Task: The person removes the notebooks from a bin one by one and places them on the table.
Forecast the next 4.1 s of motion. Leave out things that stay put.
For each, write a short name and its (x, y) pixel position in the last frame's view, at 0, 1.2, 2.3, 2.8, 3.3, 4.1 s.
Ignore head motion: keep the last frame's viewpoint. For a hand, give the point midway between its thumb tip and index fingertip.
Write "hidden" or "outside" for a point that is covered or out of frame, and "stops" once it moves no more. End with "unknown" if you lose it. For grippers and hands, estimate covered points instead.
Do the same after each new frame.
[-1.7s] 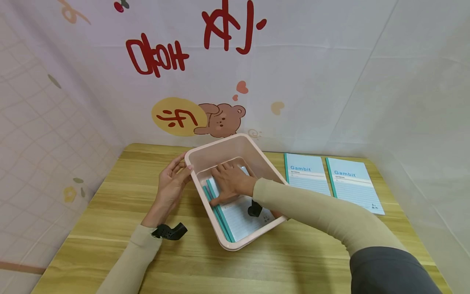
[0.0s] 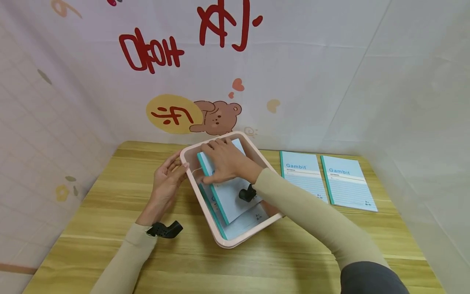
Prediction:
light blue Gambit notebook: (229, 181) (237, 154) (297, 139) (322, 155) (333, 174) (355, 212)
right hand: (202, 166) (214, 126) (277, 112) (306, 128) (316, 151) (328, 187)

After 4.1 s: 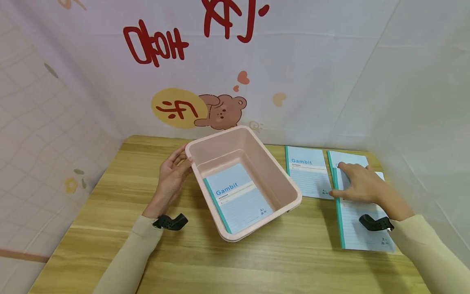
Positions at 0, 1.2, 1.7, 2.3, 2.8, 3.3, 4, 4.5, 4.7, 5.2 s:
light blue Gambit notebook: (363, 208) (378, 244) (380, 245) stops
right hand: (335, 183) (344, 214) (347, 213) (343, 186) (330, 167) (311, 151) (280, 137) unknown

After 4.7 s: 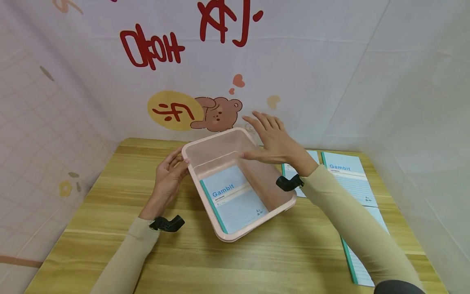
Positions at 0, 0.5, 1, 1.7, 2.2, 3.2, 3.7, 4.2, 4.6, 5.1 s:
light blue Gambit notebook: (233, 198) (233, 198) (233, 198) (233, 198) (233, 198) (236, 198) (238, 196) (235, 189) (232, 182) (235, 169)
right hand: (243, 136) (222, 146) (215, 158) (206, 178) (206, 184) (211, 185) (211, 184) (207, 175) (207, 168) (209, 150)

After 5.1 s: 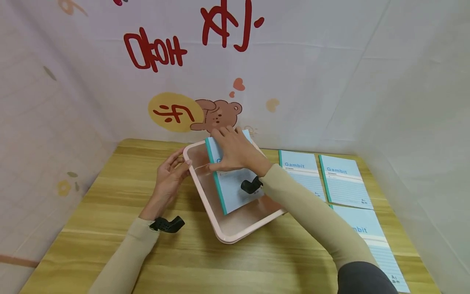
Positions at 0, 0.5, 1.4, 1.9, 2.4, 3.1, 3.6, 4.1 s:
light blue Gambit notebook: (235, 171) (243, 156) (297, 133) (322, 153) (325, 174) (312, 212) (311, 230) (312, 236)
right hand: (209, 151) (221, 129) (277, 103) (304, 125) (307, 148) (291, 187) (287, 205) (285, 209)

